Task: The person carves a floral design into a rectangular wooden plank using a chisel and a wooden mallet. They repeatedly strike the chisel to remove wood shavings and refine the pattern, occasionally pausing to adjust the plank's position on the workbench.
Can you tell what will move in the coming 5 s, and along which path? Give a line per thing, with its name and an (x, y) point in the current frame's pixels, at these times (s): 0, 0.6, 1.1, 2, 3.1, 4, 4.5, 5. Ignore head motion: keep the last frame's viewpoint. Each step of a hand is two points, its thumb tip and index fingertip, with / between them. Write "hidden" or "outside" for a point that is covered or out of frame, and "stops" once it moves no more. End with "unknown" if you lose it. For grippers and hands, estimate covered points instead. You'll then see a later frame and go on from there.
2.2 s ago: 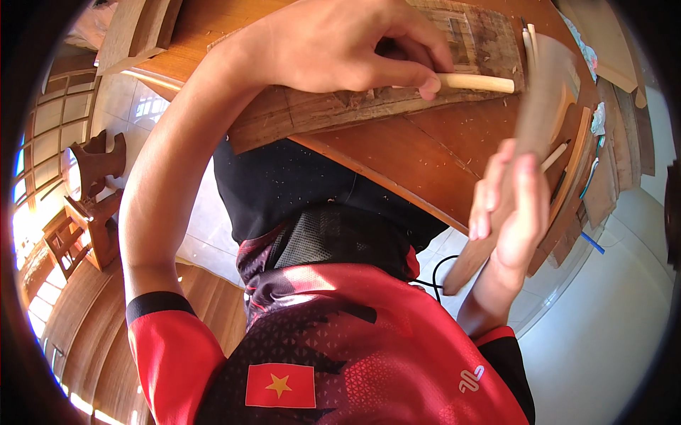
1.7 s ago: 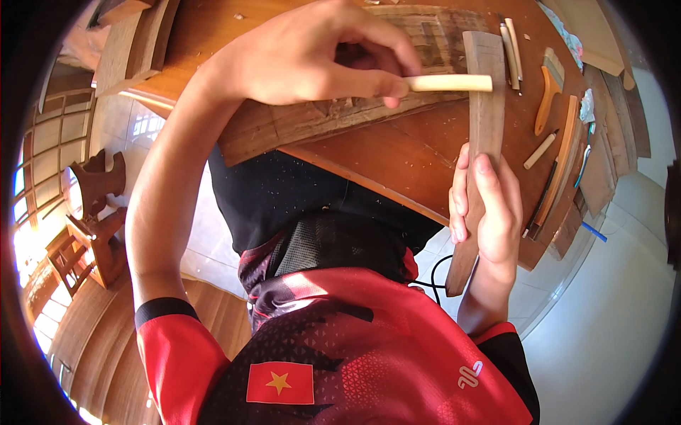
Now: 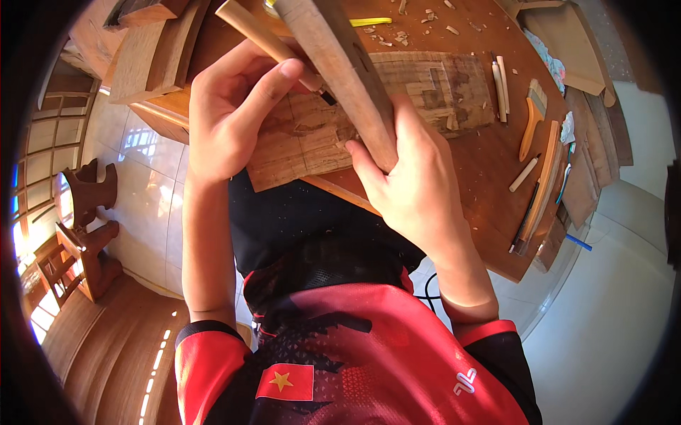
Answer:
chisel with pale wooden handle: (279, 51) (280, 52) (387, 75) (358, 102) (369, 99) (381, 105) (374, 120) (365, 171)
long flat wooden mallet: (360, 90) (459, 114) (499, 133) (512, 154) (463, 142) (490, 153) (486, 157) (422, 164)
left hand: (292, 66)/(306, 50) (299, 65)/(311, 53) (384, 107)/(379, 85) (350, 122)/(377, 108) (345, 122)/(362, 118) (357, 120)/(390, 105) (354, 134)/(370, 115) (338, 166)/(363, 151)
right hand: (356, 144)/(379, 109) (426, 133)/(448, 122) (457, 147)/(474, 133) (474, 164)/(489, 151) (471, 179)/(474, 132) (488, 196)/(490, 155) (463, 202)/(478, 147) (430, 217)/(458, 173)

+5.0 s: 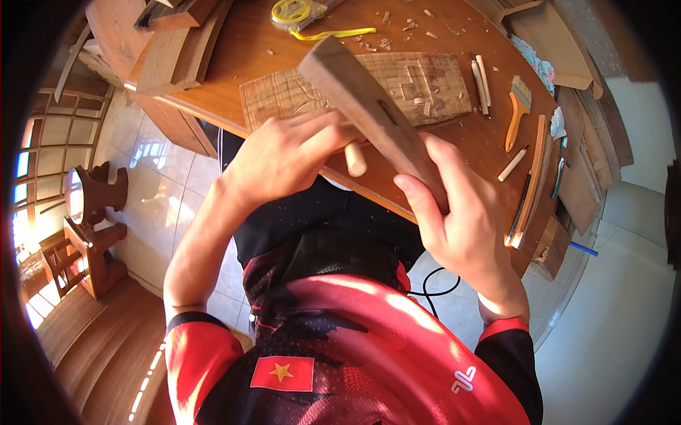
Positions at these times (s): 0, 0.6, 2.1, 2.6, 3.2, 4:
chisel with pale wooden handle: (352, 151) (313, 102) (347, 97) (348, 98) (344, 99) (348, 86)
long flat wooden mallet: (394, 133) (443, 131) (448, 131) (436, 140) (437, 119) (416, 106)
left hand: (329, 148)/(349, 132) (306, 112)/(326, 102) (338, 116)/(348, 110) (340, 119)/(350, 109) (333, 121)/(342, 108) (349, 115)/(344, 107)
right hand: (405, 180)/(426, 139) (442, 168)/(443, 148) (443, 161)/(444, 138) (431, 171)/(435, 129) (420, 166)/(428, 130) (428, 133)/(439, 103)

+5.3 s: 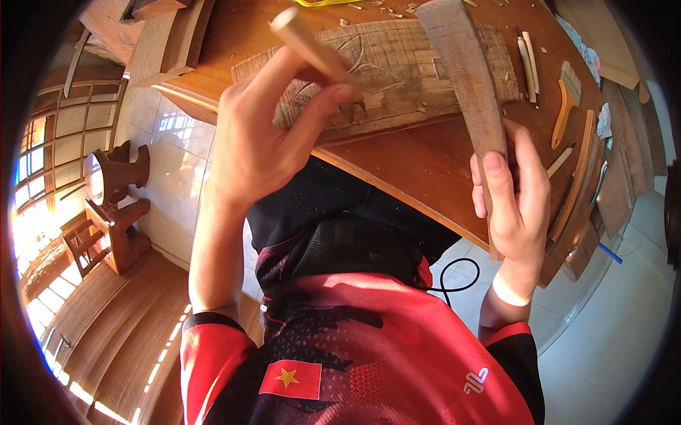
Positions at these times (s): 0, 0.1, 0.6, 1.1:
chisel with pale wooden handle: (322, 62) (377, 57) (436, 79) (437, 78)
long flat wooden mallet: (482, 117) (489, 124) (522, 146) (530, 146)
left hand: (333, 89)/(339, 71) (362, 87)/(364, 66) (416, 93)/(428, 75) (419, 98)/(418, 75)
right hand: (485, 149)/(481, 130) (490, 151)/(483, 131) (523, 163)/(509, 146) (532, 170)/(516, 147)

